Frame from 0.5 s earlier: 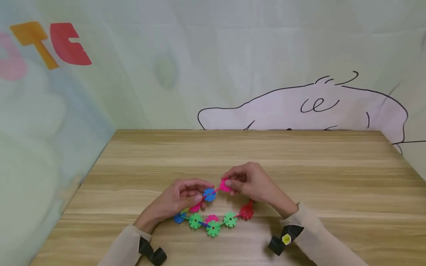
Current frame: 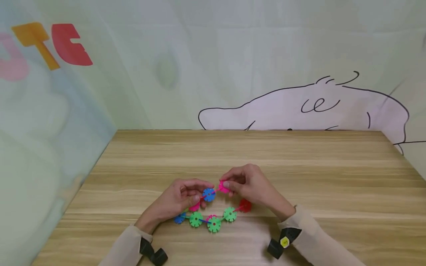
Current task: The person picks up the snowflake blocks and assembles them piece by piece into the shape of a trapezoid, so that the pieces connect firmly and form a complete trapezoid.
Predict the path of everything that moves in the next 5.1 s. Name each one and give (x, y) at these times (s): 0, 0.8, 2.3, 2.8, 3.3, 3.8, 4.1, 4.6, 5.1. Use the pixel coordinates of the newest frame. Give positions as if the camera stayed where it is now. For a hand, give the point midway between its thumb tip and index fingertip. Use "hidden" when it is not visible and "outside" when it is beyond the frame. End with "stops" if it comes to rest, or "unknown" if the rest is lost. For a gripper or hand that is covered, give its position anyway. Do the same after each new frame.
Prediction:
chain of colorful snowflake blocks: (214, 223) (214, 225) (207, 241) (208, 245) (208, 241) (207, 241) (207, 241) (205, 240) (204, 239)
pink snowflake block: (212, 218) (212, 218) (205, 227) (209, 224) (221, 200) (225, 181) (222, 182) (219, 185) (219, 185)
right hand: (215, 184) (213, 183) (198, 220) (201, 224) (212, 199) (217, 181) (214, 182) (212, 188) (212, 185)

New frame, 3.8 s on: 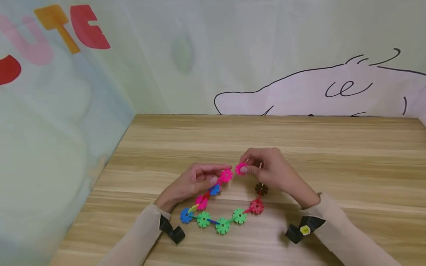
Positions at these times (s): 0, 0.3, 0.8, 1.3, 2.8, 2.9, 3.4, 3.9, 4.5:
chain of colorful snowflake blocks: (222, 225) (222, 225) (220, 224) (219, 223) (220, 225) (219, 225) (215, 229) (220, 232) (221, 231)
pink snowflake block: (241, 168) (238, 169) (235, 173) (234, 172) (239, 175) (240, 175) (241, 175) stops
left hand: (217, 172) (220, 174) (219, 176) (219, 175) (222, 178) (222, 178) (223, 178) (228, 180) (228, 180)
right hand: (232, 168) (229, 169) (228, 175) (228, 171) (254, 165) (252, 165) (244, 166) stops

